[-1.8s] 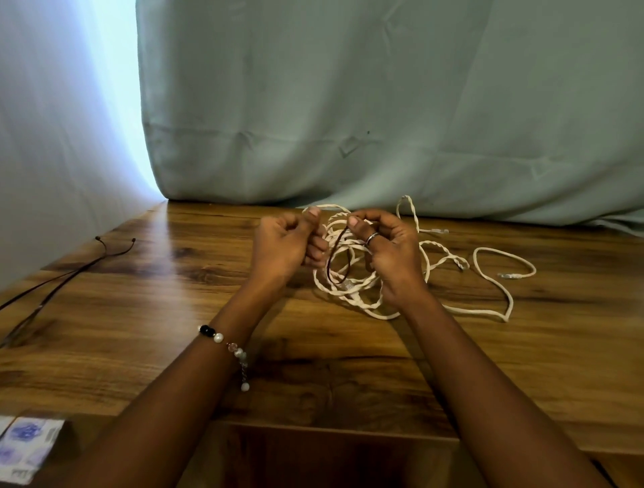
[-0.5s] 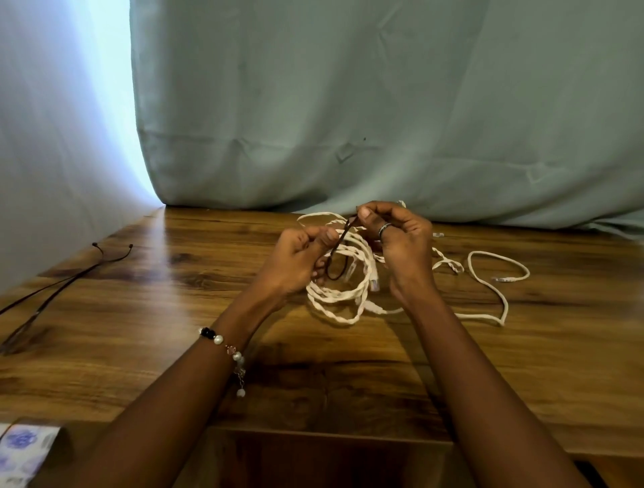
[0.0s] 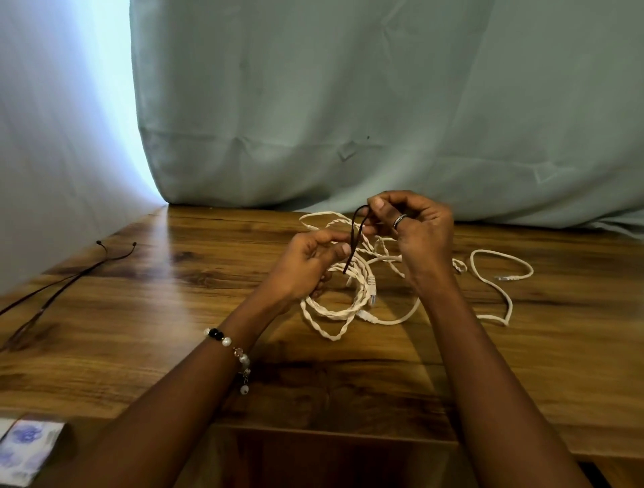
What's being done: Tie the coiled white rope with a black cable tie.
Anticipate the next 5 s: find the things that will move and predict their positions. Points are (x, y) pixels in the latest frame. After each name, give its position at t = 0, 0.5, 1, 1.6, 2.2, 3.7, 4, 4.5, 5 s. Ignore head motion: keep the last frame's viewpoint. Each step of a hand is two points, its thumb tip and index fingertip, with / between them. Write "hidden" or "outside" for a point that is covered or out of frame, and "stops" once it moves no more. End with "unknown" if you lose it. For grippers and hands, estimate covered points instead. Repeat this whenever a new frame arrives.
coiled twisted white cable: (337, 292) (331, 289) (334, 293) (331, 294) (322, 294) (325, 299) (323, 300) (329, 300) (321, 284)
black cable tie: (355, 233) (353, 234) (341, 255) (332, 270) (324, 276) (391, 234) (386, 241) (393, 240) (329, 227)
left hand: (347, 245)/(360, 234) (335, 242)/(343, 235) (329, 230)/(343, 242) (350, 236)/(350, 232) (338, 242)/(345, 242) (348, 256)/(351, 261) (350, 259)/(351, 262) (352, 259)/(352, 258) (328, 237)/(331, 239)
right hand: (374, 202)/(372, 199) (377, 201)/(374, 197) (346, 229)/(345, 220) (347, 238)/(343, 231) (344, 236)/(340, 238) (456, 183)/(457, 183) (437, 198)/(449, 189) (452, 195)/(454, 183) (349, 219)/(347, 211)

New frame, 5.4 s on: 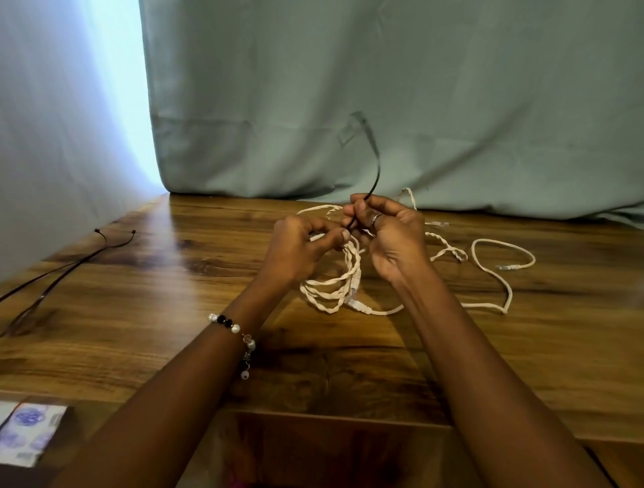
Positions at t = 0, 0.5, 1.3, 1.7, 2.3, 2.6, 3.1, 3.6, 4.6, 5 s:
coiled twisted white cable: (332, 276) (347, 273) (351, 270) (334, 263) (321, 269) (314, 265) (335, 259) (343, 264) (307, 254) (296, 273)
black cable tie: (372, 189) (390, 185) (381, 190) (375, 182) (316, 208) (318, 223) (336, 223) (337, 221) (303, 222) (294, 240)
left hand: (345, 233)/(348, 232) (351, 229)/(358, 228) (362, 250)/(363, 229) (333, 229)/(333, 232) (317, 228)/(323, 230) (320, 229)/(318, 225) (331, 227)/(339, 214) (327, 217)/(335, 210) (300, 215)/(304, 216) (304, 239)/(302, 233)
right hand: (353, 205)/(350, 200) (370, 198)/(368, 195) (365, 210)/(363, 204) (355, 208)/(353, 202) (322, 244)/(318, 233) (335, 253)/(318, 241) (356, 222)/(342, 208) (340, 241)/(332, 231) (313, 240)/(312, 214) (300, 258)/(290, 231)

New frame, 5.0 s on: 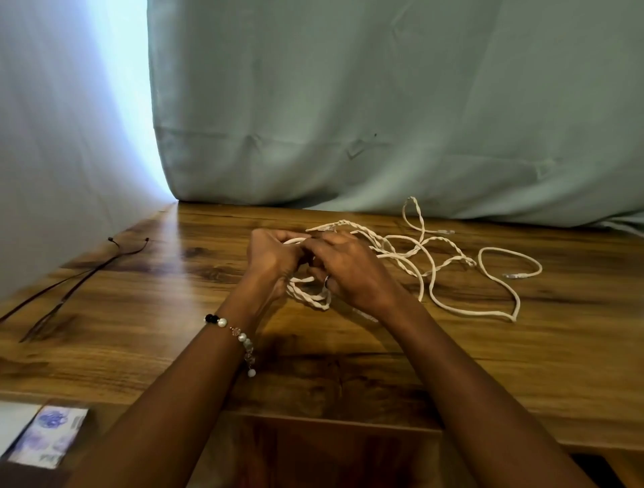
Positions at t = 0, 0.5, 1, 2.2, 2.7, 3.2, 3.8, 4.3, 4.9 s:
coiled twisted white cable: (307, 280) (328, 258) (345, 265) (336, 278) (321, 270) (326, 264) (328, 269) (322, 268) (331, 263)
black cable tie: (305, 248) (331, 227) (345, 232) (343, 247) (322, 233) (330, 230) (331, 234) stops
left hand: (314, 247)/(313, 241) (333, 241)/(330, 218) (347, 244)/(350, 216) (337, 245)/(348, 248) (317, 229)/(322, 226) (332, 240)/(329, 226) (330, 237)/(329, 221) (333, 236)/(335, 234) (328, 240)/(340, 225)
right hand: (311, 266)/(302, 239) (354, 240)/(341, 226) (343, 256)/(333, 239) (347, 240)/(353, 222) (323, 257)/(317, 246) (357, 221)/(356, 215) (338, 236)/(334, 244) (326, 254)/(326, 256) (351, 239)/(337, 235)

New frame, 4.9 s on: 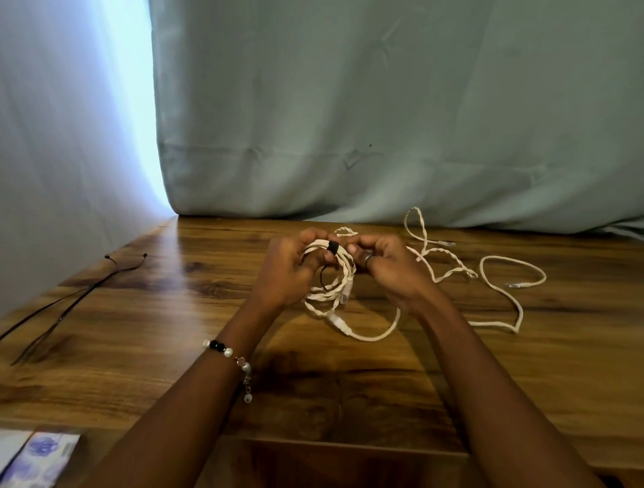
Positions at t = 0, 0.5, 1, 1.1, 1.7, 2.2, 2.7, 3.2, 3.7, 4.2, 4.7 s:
coiled twisted white cable: (329, 277) (339, 279) (340, 278) (340, 279) (339, 291) (334, 288) stops
black cable tie: (333, 248) (338, 244) (337, 238) (337, 238) (344, 253) (343, 253) (342, 254) (347, 261) stops
left hand: (326, 254)/(338, 238) (334, 247)/(339, 232) (338, 243)/(344, 233) (337, 243)/(343, 233) (344, 262)/(348, 246) (343, 263)/(344, 244) (343, 264)/(343, 244) (346, 271)/(352, 248) (349, 275)/(344, 254) (342, 268)/(335, 250) (345, 271)/(340, 252)
right hand: (349, 252)/(335, 248) (349, 252)/(342, 240) (352, 236)/(360, 226) (353, 238)/(357, 226) (357, 257)/(358, 240) (354, 257)/(356, 245) (353, 262)/(354, 251) (352, 270)/(352, 262) (353, 274)/(355, 260) (353, 264)/(351, 246) (354, 261)/(358, 237)

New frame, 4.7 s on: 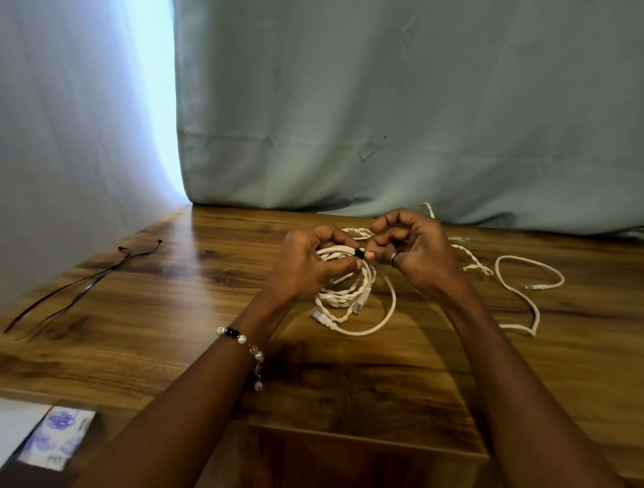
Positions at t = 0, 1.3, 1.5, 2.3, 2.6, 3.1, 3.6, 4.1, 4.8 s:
coiled twisted white cable: (345, 284) (343, 275) (346, 278) (342, 280) (343, 279) (342, 281) (345, 278) (331, 266) (400, 243)
black cable tie: (360, 254) (351, 240) (355, 242) (355, 247) (352, 243) (354, 247) (353, 243) (339, 229) (439, 208)
left hand: (358, 264)/(353, 245) (349, 251)/(343, 237) (354, 253)/(348, 238) (356, 258)/(351, 239) (353, 254)/(347, 237) (354, 259)/(349, 241) (355, 256)/(347, 235) (339, 236)/(319, 196) (409, 238)/(408, 234)
right hand: (367, 254)/(372, 230) (364, 244)/(361, 234) (366, 244)/(364, 241) (369, 251)/(368, 249) (361, 245)/(358, 243) (369, 249)/(362, 248) (358, 244)/(360, 236) (336, 252)/(340, 230) (439, 226)/(431, 225)

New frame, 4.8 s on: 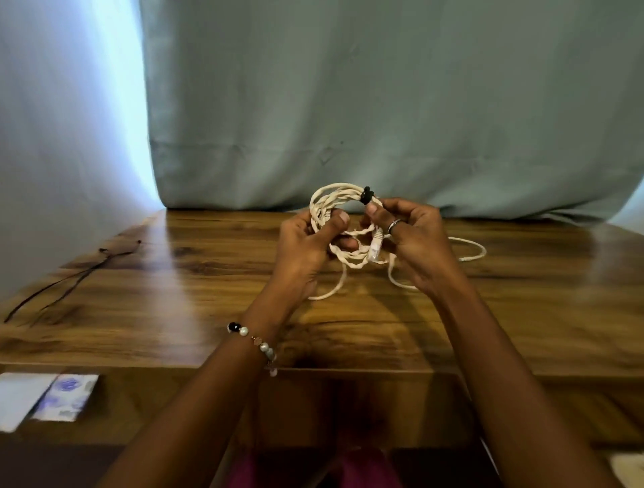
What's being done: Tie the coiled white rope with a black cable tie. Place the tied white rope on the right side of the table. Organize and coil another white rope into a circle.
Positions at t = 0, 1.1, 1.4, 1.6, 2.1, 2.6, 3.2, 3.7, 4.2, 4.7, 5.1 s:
coiled twisted white cable: (345, 225) outside outside outside outside outside outside outside outside outside hidden
long smooth white cable: (391, 264) (391, 264) (391, 264) (391, 264) (383, 247) (403, 193) (421, 182) (417, 201) (464, 136) (492, 247) (493, 273)
left hand: (347, 219)/(346, 216) (581, 282)/(588, 284) (521, 248)/(525, 250) (444, 228)/(449, 229) (335, 220)/(331, 212) (321, 264)/(312, 249) (353, 254)/(336, 268) (333, 261)/(336, 250) (335, 254)/(349, 238) (339, 209)/(349, 226) (334, 181)/(349, 197)
right hand: (368, 209)/(363, 209) outside outside (513, 243)/(518, 257) (374, 247)/(385, 245) (457, 201)/(449, 195) (479, 195)/(471, 190) (458, 222)/(467, 187) (385, 207)/(398, 206) (413, 227)/(412, 210) (360, 193)/(348, 187)

